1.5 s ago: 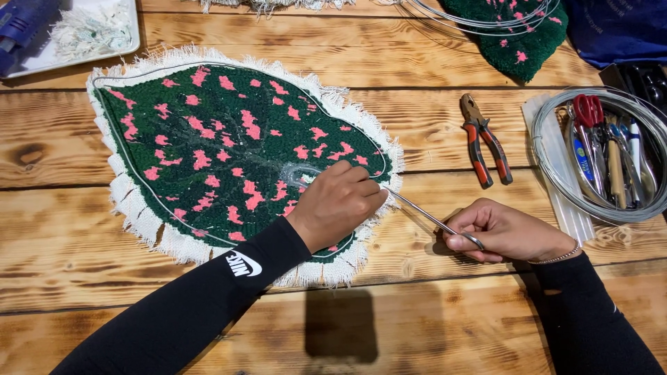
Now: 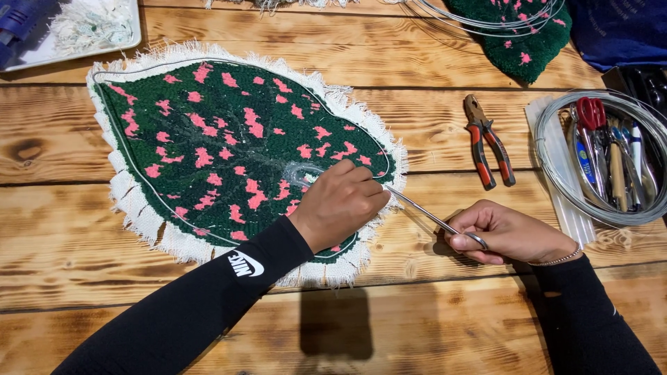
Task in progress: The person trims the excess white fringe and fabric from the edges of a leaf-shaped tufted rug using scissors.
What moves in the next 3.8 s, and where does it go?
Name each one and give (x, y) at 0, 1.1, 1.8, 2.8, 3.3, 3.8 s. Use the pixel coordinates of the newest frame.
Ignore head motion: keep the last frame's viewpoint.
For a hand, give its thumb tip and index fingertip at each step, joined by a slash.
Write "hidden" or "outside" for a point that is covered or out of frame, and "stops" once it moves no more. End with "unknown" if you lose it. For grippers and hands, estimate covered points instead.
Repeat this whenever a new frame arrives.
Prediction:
silver metal scissors: (439, 222) (437, 220) (436, 221) (435, 222) (441, 237) (422, 266)
left hand: (377, 201)/(380, 199) (377, 201)/(383, 195) (376, 203)/(385, 196) (375, 205)/(383, 198) (370, 217)/(371, 217) (364, 217)/(355, 199)
right hand: (451, 241)/(475, 258) (447, 239)/(471, 256) (444, 240)/(455, 257) (444, 243)/(464, 260) (459, 257)/(475, 280) (433, 285)/(450, 314)

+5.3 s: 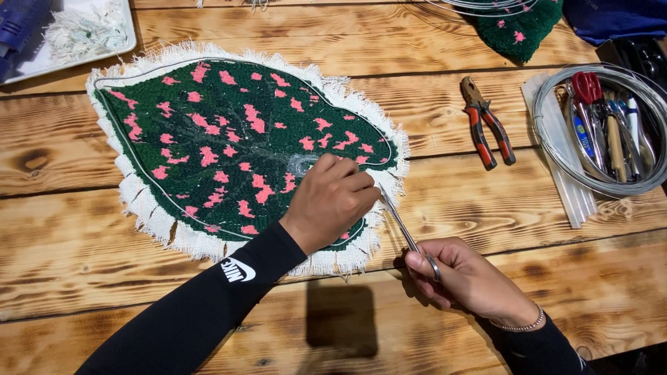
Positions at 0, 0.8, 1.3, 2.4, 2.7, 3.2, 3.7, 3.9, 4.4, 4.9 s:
silver metal scissors: (407, 235) (408, 232) (411, 230) (412, 225) (415, 220) (412, 215) (410, 219) stops
left hand: (373, 197)/(371, 198) (376, 199)/(373, 197) (376, 201)/(374, 197) (376, 200)/(373, 198) (373, 192)/(360, 187) stops
right hand: (410, 253)/(418, 284) (412, 247)/(429, 278) (415, 245)/(438, 274) (414, 241)/(436, 262) (423, 234)/(438, 260) (422, 228)/(441, 254) (413, 234)/(432, 256) (422, 226)/(437, 254) (416, 229)/(435, 251) (411, 231)/(429, 255)

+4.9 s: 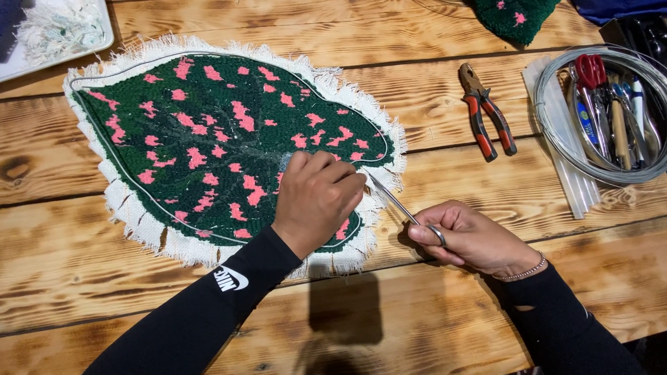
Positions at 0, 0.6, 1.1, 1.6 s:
left hand: (360, 189)/(361, 183) (355, 182)/(349, 182) (351, 181)/(345, 181) (344, 170)/(341, 169)
right hand: (411, 228)/(431, 252) (418, 224)/(438, 252) (411, 230)/(429, 254) (417, 243)/(422, 256)

